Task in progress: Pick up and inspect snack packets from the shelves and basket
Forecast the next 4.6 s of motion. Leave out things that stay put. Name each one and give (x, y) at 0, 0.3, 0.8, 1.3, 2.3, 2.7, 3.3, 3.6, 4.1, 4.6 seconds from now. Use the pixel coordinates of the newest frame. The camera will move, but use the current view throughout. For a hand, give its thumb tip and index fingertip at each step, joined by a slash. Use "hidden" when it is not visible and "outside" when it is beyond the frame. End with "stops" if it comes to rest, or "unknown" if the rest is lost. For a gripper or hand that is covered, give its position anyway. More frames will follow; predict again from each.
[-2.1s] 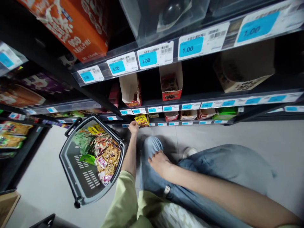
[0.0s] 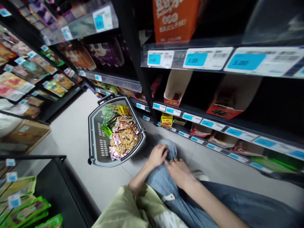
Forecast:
yellow snack packet: hidden hidden hidden (118, 112) (172, 141) (171, 136) (171, 133) (171, 133) (173, 135) (173, 138)
left hand: (167, 152)/(169, 148) (156, 159)/(160, 158) (123, 120)/(124, 116) (122, 114)/(121, 114) (171, 139)/(169, 125) (169, 137)/(173, 131) (168, 131)/(171, 131) (169, 136)/(171, 131) (172, 141)/(175, 132) (174, 149)/(177, 140)
right hand: (170, 168)/(165, 161) (168, 173)/(164, 165) (167, 175)/(163, 167) (169, 180)/(165, 171) (169, 143)/(172, 138) (175, 132)/(173, 134) (172, 131)/(171, 130) (172, 132)/(170, 131) (173, 134)/(174, 132) (173, 135)/(176, 134)

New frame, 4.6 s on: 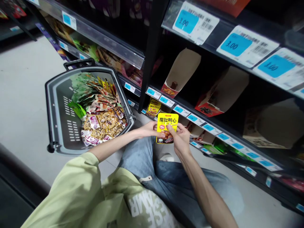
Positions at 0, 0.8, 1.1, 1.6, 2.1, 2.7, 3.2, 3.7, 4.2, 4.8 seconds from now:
yellow snack packet: (167, 128) (168, 126) (169, 126) (169, 126) (169, 127) (169, 127) (169, 126) (173, 121) (171, 122) (170, 123)
left hand: (166, 138)/(168, 130) (167, 136)/(169, 127) (167, 134)/(169, 127) (167, 130)/(166, 126) (167, 132)/(167, 127) (165, 125)/(166, 122) (165, 141)/(169, 122) (166, 126)/(172, 127) (166, 127)/(166, 131) (166, 133)/(165, 132)
right hand: (169, 125)/(170, 124) (167, 127)/(171, 122) (170, 124)/(171, 121) (174, 123)/(175, 120) (173, 123)/(175, 120) (176, 121)/(174, 122) (174, 124)/(175, 122) (175, 124)/(178, 125) (178, 123)/(180, 130) (177, 123)/(180, 130)

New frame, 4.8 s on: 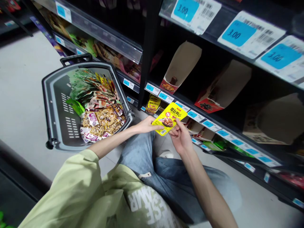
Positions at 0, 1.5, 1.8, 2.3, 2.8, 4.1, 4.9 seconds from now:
yellow snack packet: (169, 119) (177, 122) (171, 135) (155, 114) (153, 103) stops
left hand: (164, 129)/(164, 129) (163, 139)/(168, 127) (156, 135)/(161, 134) (154, 116)/(150, 112) (152, 100)/(150, 97) (152, 105)/(157, 100) (143, 145)/(147, 143)
right hand: (176, 119)/(179, 126) (167, 124)/(169, 129) (151, 138)/(150, 140) (155, 149)/(151, 148) (158, 145)/(154, 141) (156, 146)/(152, 143) (154, 147)/(149, 146)

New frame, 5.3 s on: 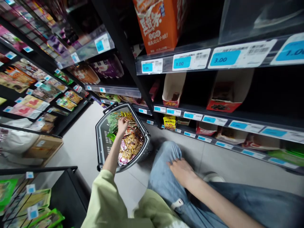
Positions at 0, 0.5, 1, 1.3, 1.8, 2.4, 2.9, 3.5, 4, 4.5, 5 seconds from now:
yellow snack packet: hidden (123, 116) (147, 124) (171, 132) (181, 134) (182, 130) (181, 129) (179, 128) stops
right hand: (174, 168)/(169, 165) (175, 170)/(170, 166) (174, 163)/(172, 159) (175, 150)/(175, 135) (182, 132)/(180, 132) (183, 129)/(181, 130) (176, 139)/(180, 131) (175, 137)/(178, 132) (174, 137)/(176, 133) (177, 133)/(178, 132) (177, 134)/(178, 131)

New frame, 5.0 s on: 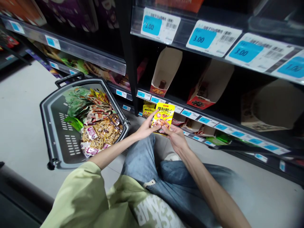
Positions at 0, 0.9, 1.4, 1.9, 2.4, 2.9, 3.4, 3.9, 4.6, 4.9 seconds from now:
left hand: (161, 127)/(158, 109) (162, 127)/(156, 108) (162, 128)/(157, 111) (160, 128)/(156, 111) (163, 130)/(158, 112) (162, 130)/(157, 118) (162, 134)/(157, 123) (161, 131)/(157, 120) stops

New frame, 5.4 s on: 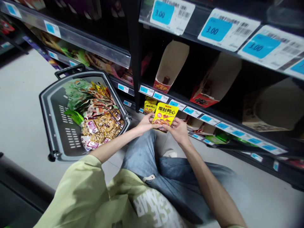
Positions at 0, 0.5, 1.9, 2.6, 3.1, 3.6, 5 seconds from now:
yellow snack packet: (165, 117) (162, 116) (164, 115) (167, 116) (167, 118) (166, 116) (162, 126)
left hand: (163, 126)/(160, 117) (163, 125)/(161, 119) (162, 125)/(157, 107) (163, 125)/(162, 112) (164, 127)/(163, 115) (161, 125)/(165, 116) (162, 119)/(163, 118)

